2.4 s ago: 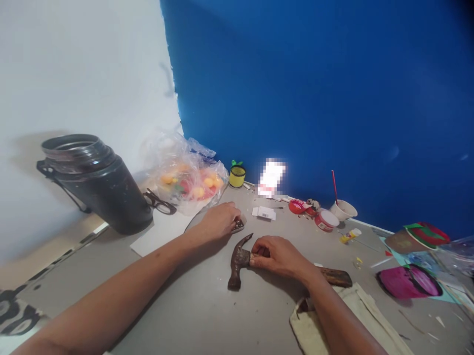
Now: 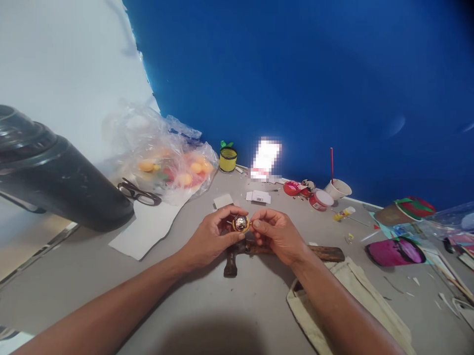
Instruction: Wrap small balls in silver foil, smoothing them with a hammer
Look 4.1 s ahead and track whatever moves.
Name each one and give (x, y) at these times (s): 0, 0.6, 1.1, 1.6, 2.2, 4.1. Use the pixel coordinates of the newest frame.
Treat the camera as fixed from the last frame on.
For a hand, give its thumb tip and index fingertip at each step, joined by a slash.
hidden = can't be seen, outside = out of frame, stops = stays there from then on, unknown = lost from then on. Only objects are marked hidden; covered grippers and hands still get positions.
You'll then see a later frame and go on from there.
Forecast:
small yellow ball partly covered in silver: (241, 224) (240, 222) (239, 223) (238, 223) (233, 215) hidden
claw hammer with wooden handle: (273, 249) (273, 249) (273, 249) (273, 249) (274, 252) (270, 261)
left hand: (247, 234)/(247, 216) (249, 233)/(243, 216) (248, 234)/(242, 218) (248, 234)/(239, 220) (242, 224)/(236, 206) unknown
right hand: (252, 222)/(253, 223) (248, 224)/(251, 225) (246, 226)/(250, 226) (242, 225)/(247, 228) (259, 263)/(258, 244) (252, 268)/(247, 263)

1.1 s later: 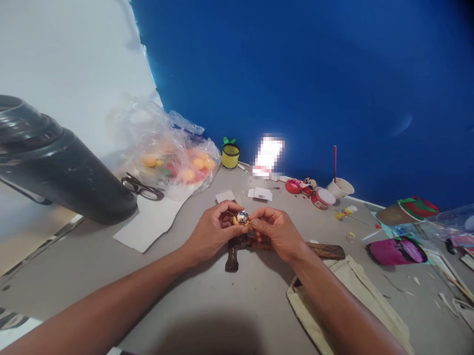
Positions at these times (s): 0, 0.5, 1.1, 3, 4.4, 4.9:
small yellow ball partly covered in silver: (241, 219) (240, 219) (235, 210) hidden hidden (219, 200)
claw hammer with wooden handle: (274, 248) (274, 248) (274, 248) (271, 256) stops
left hand: (250, 229)/(244, 214) (250, 229)/(241, 216) (244, 219)/(239, 202) unknown
right hand: (249, 221)/(251, 222) (244, 221)/(249, 224) (259, 259)/(260, 240) (253, 264)/(248, 259) (252, 264)/(245, 253) (244, 244)/(244, 242)

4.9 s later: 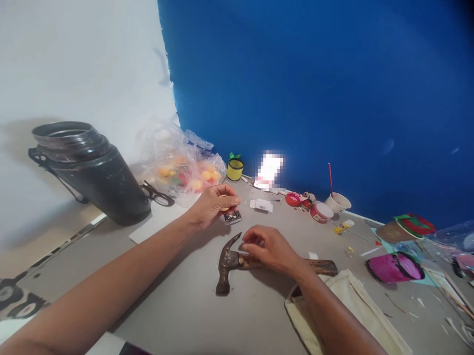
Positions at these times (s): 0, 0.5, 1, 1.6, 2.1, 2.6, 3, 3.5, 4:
small yellow ball partly covered in silver: (224, 207) (242, 232) (235, 226) (236, 230) (242, 219) (249, 219) stops
left hand: (241, 201)/(233, 201) (261, 216)/(250, 227) (242, 206)/(248, 215) (246, 208)/(253, 220) (252, 228)/(252, 212) (255, 223)/(255, 211) (256, 225)/(256, 212) stops
right hand: (245, 250)/(245, 248) (248, 232)/(252, 231) (259, 226)/(251, 225) (263, 224)/(256, 226) (258, 222)/(258, 220) (258, 224)/(259, 222) (257, 226)/(258, 223) stops

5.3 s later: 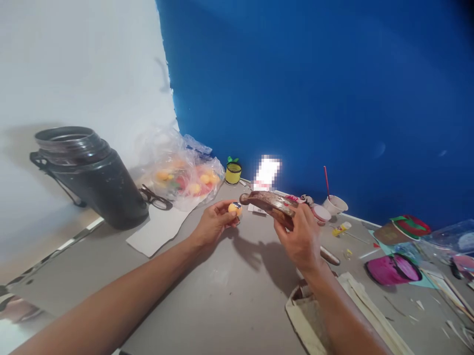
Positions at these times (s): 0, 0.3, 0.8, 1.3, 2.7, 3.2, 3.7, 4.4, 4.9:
small yellow ball partly covered in silver: (234, 209) (234, 208) (227, 204) (222, 204) (225, 208) (242, 233) (238, 222) (237, 229) (239, 228)
claw hammer with wooden handle: (285, 214) (285, 219) (270, 263) (268, 266) stops
left hand: (241, 214)/(240, 204) (240, 213)/(238, 202) (233, 210)/(231, 200) (230, 210)/(230, 206) (230, 213)/(232, 216) (256, 227)/(252, 230) (248, 229)/(249, 217) (244, 239)/(240, 223) (241, 235)/(243, 220)
right hand: (280, 216)/(278, 217) (275, 221)/(276, 214) (257, 278)/(252, 266) (250, 272)/(248, 263) (249, 261)/(248, 256) (255, 227)/(251, 226) (258, 221)/(258, 222) (247, 233)/(248, 235) (247, 232)/(249, 233)

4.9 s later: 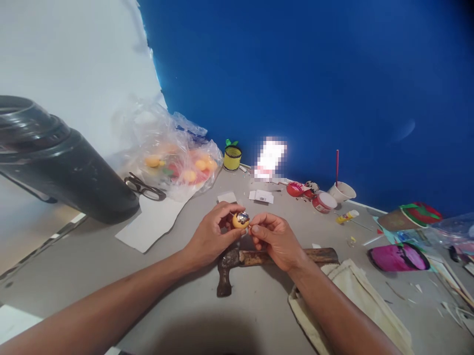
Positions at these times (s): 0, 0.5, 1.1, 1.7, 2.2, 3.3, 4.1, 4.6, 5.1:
small yellow ball partly covered in silver: (241, 221) (241, 222) (240, 223) (241, 223) (241, 225) (225, 202) (204, 189) hidden hidden
claw hammer with wooden handle: (267, 257) (267, 257) (267, 257) (267, 257) (267, 257) (288, 215) (281, 247) (267, 268) (262, 265)
left hand: (243, 229)/(245, 211) (244, 231)/(246, 216) (245, 231)/(245, 217) (245, 232)/(245, 217) (245, 234)/(246, 219) (236, 214)/(231, 197) (217, 197)/(210, 184) (225, 206)/(230, 209) (229, 210)/(229, 215)
right hand: (251, 228)/(252, 226) (248, 227)/(251, 227) (247, 227)/(250, 229) (248, 229)/(250, 229) (247, 229)/(253, 227) (273, 219)/(275, 212) (255, 244)/(258, 239) (235, 276)/(241, 264) (230, 279)/(238, 260)

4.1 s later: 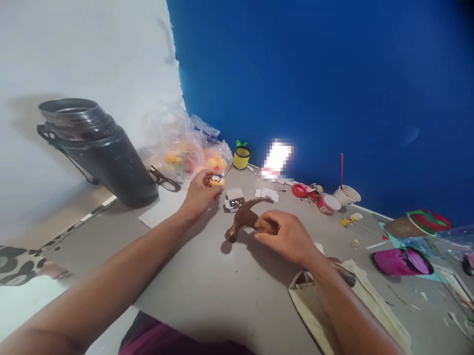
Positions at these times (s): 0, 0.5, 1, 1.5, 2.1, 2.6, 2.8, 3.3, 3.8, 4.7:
small yellow ball partly covered in silver: (216, 181) hidden hidden hidden (238, 215) (249, 214) stops
claw hammer with wooden handle: (283, 238) (269, 257) stops
left hand: (227, 189)/(222, 178) (233, 199)/(237, 203) (237, 203)/(236, 208) (237, 200)/(237, 206) (250, 218)/(250, 224) (255, 226)/(260, 208) (257, 225)/(259, 208) stops
right hand: (259, 233)/(263, 229) (240, 262)/(245, 253) (235, 264)/(243, 249) (234, 257)/(242, 247) (255, 217)/(253, 218) (266, 211)/(266, 214) (264, 216)/(264, 215) (260, 215)/(260, 216) stops

